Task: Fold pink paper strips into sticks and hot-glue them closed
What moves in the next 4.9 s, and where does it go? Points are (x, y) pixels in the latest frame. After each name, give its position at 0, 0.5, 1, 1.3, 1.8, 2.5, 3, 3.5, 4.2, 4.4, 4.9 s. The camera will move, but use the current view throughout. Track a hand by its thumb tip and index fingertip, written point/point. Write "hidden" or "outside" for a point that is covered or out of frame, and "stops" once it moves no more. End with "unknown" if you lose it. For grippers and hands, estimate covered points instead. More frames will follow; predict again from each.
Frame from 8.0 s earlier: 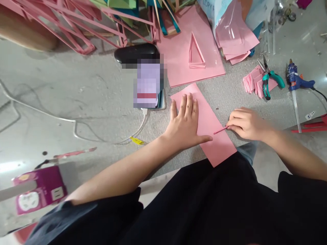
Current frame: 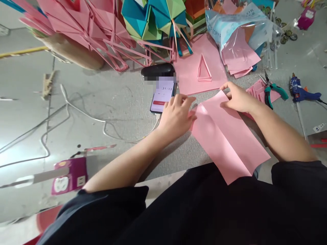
pink paper sheet / strip: (226, 136) (222, 137) (223, 135) (222, 137) (221, 136) (222, 136) (222, 133) (217, 131) (214, 133) stops
left hand: (193, 115)/(195, 105) (198, 121)/(208, 111) (202, 125)/(205, 113) (202, 125)/(205, 112) (203, 125)/(209, 112) (205, 127)/(209, 114) (208, 134)/(211, 119) (202, 130)/(211, 118) (212, 137)/(211, 113) (211, 136)/(212, 113) (208, 136)/(213, 117)
right hand: (219, 107)/(219, 93) (220, 103)/(219, 100) (214, 91)/(217, 94) (213, 93)/(215, 94) (216, 96)/(217, 88) (218, 100)/(220, 90) (218, 102)/(222, 91) (225, 108)/(223, 100) (229, 118)/(225, 117) (231, 119)/(226, 118) (232, 123)/(227, 119)

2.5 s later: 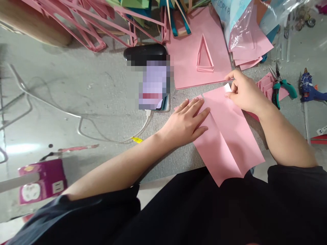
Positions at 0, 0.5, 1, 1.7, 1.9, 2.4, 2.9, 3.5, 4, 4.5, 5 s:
pink paper sheet / strip: (223, 135) (222, 132) (217, 130) (213, 132) (213, 132) (212, 132) (213, 133) (213, 132) (214, 130) (216, 125) (217, 126)
left hand: (204, 126)/(209, 111) (208, 133)/(211, 116) (201, 129)/(211, 115) (211, 136)/(211, 110) (210, 135)/(212, 110) (207, 135)/(213, 114) (213, 139)/(214, 114) (210, 140)/(214, 116) (210, 137)/(215, 116) (215, 148)/(216, 121) (215, 150)/(214, 122)
right hand: (220, 95)/(223, 83) (220, 98)/(225, 85) (227, 105)/(226, 96) (231, 116)/(226, 115) (233, 118)/(227, 116) (233, 121)/(228, 117) (235, 124)/(229, 118) (234, 132)/(226, 125) (233, 137)/(228, 129) (237, 136)/(232, 129) (239, 137)/(233, 133)

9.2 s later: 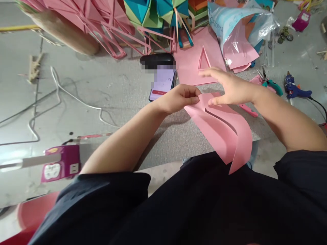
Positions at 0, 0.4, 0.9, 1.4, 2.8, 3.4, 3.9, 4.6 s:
pink paper sheet / strip: (221, 131) (216, 131) (214, 128) (215, 129) (215, 131) (215, 131) (212, 131) (203, 124)
pink paper strip: (242, 128) (248, 118) (242, 127) (245, 116) (247, 124) (248, 125) (238, 124) (235, 120)
left hand: (201, 103)/(200, 104) (207, 105)/(203, 106) (207, 101)/(200, 107) (198, 102)/(199, 98) (203, 119)/(209, 108) (205, 124)/(208, 106) (199, 119)/(207, 108) (202, 118)/(206, 107)
right hand: (206, 106)/(198, 84) (199, 106)/(213, 104) (196, 104)/(208, 106) (204, 100)/(205, 95) (212, 96)/(216, 98) (215, 95)/(216, 96) (218, 91)/(218, 94) (206, 89)/(205, 84)

